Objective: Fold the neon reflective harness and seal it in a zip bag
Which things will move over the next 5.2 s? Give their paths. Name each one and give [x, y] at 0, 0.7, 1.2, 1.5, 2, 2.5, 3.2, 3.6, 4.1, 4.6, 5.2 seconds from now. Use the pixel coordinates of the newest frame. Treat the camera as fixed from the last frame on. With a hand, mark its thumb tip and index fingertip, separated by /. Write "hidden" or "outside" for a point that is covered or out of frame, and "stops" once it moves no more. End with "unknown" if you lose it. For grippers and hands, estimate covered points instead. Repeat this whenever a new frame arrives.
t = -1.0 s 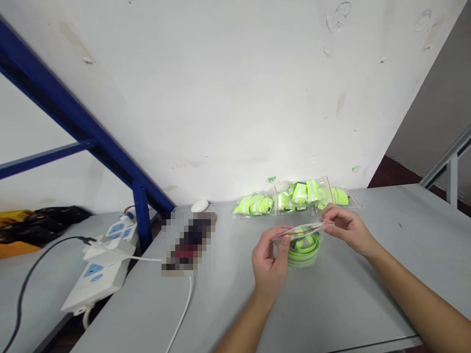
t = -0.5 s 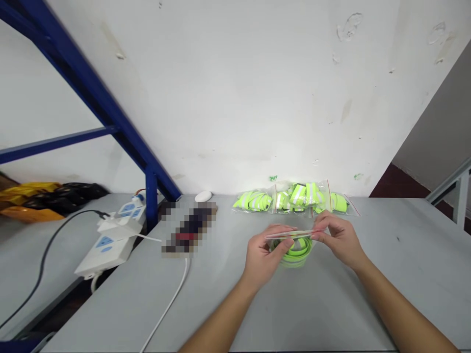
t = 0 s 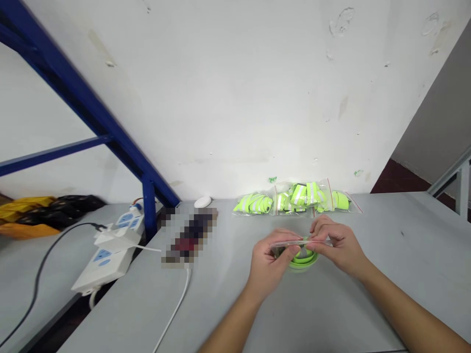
zip bag with neon reflective harness: [301, 255] [297, 243] [294, 245] [295, 245] [294, 245] [294, 244] [295, 247] [291, 246] [291, 248] [293, 247] [297, 248]
left hand: [298, 244]/[300, 242] [285, 230]/[285, 226] [277, 228]/[277, 230] [280, 227]/[280, 224] [275, 225]/[274, 225] [276, 225]/[277, 222] [290, 234]/[290, 228] [280, 228]/[280, 225] [283, 230]/[285, 229] [288, 232]/[289, 231] [292, 237]/[294, 235]
right hand: [308, 246]/[313, 251] [313, 227]/[313, 227] [316, 225]/[316, 226] [316, 224]/[318, 226] [317, 222]/[319, 224] [317, 223]/[318, 226] [311, 236]/[310, 234] [314, 230]/[314, 229] [309, 239]/[309, 229] [309, 234]/[311, 236] [306, 239]/[306, 235]

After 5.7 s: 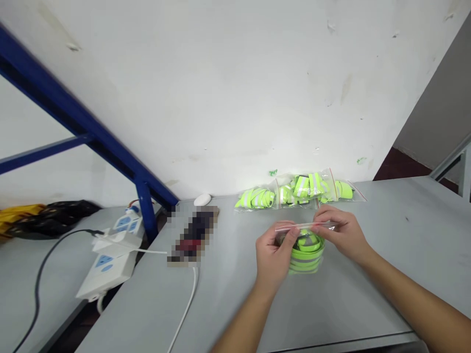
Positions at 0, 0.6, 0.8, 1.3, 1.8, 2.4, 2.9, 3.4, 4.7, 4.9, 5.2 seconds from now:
zip bag with neon reflective harness: [305, 250] [306, 253] [305, 254] [306, 257] [307, 258] [300, 254] [297, 257] [297, 253] [320, 231] [319, 233] [320, 235]
left hand: [297, 226]/[298, 230] [297, 229]/[297, 227] [297, 229]/[298, 230] [299, 233]/[300, 232] [296, 234]/[299, 239] [284, 231]/[285, 239] [284, 219]/[287, 225] [298, 220]/[298, 221] [321, 247]/[319, 219] [328, 257]/[318, 220] [332, 260]/[319, 220]
right hand: [312, 227]/[314, 230] [303, 230]/[306, 233] [303, 235]/[307, 237] [301, 237]/[307, 240] [298, 240]/[309, 247] [309, 233]/[317, 238] [318, 238]/[330, 246] [329, 238]/[340, 247] [319, 243]/[317, 216] [317, 248]/[317, 216] [318, 256]/[318, 218]

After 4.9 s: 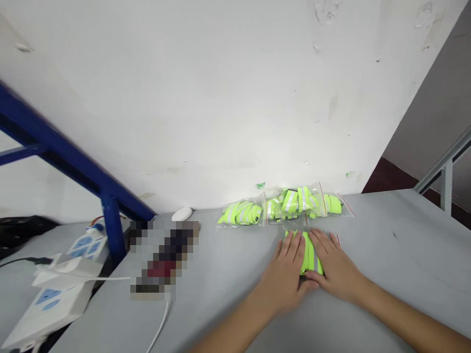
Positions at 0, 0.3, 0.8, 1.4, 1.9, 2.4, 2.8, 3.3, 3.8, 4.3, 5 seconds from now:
zip bag with neon reflective harness: [308, 254] [310, 256] [285, 233] [252, 208] [254, 209] [260, 205] stops
left hand: [318, 284]/[307, 240] [321, 288]/[308, 240] [279, 265]/[292, 260] [244, 228]/[243, 204] [260, 225]/[248, 206] [268, 309]/[260, 277] [269, 306]/[259, 273] [271, 279]/[262, 252] [271, 268]/[262, 247] [276, 293]/[263, 268] [274, 300]/[264, 272]
right hand: [306, 273]/[307, 235] [308, 281]/[308, 236] [291, 252]/[287, 230] [260, 220]/[256, 199] [263, 229]/[257, 208] [331, 281]/[336, 254] [331, 281]/[335, 255] [327, 281]/[333, 254] [327, 281]/[331, 254] [334, 286]/[337, 256] [332, 279]/[335, 256]

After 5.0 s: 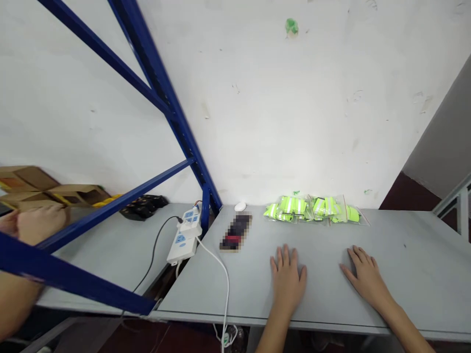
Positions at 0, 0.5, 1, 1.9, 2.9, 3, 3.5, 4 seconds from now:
zip bag with neon reflective harness: [325, 207] [325, 208] [332, 254] [328, 265] [328, 265] [331, 264] [334, 247] [318, 245]
left hand: [302, 266]/[295, 250] [301, 265]/[295, 250] [301, 262]/[296, 248] [322, 260]/[317, 244] [316, 248]/[316, 246] [328, 243]/[327, 252] [332, 241]/[331, 255] [326, 248]/[322, 264]
right hand: [344, 264]/[348, 250] [324, 212]/[319, 199] [338, 262]/[330, 243] [323, 280]/[325, 248] [343, 248]/[342, 257] [344, 245]/[342, 254] [339, 258]/[339, 267] [326, 266]/[324, 266]

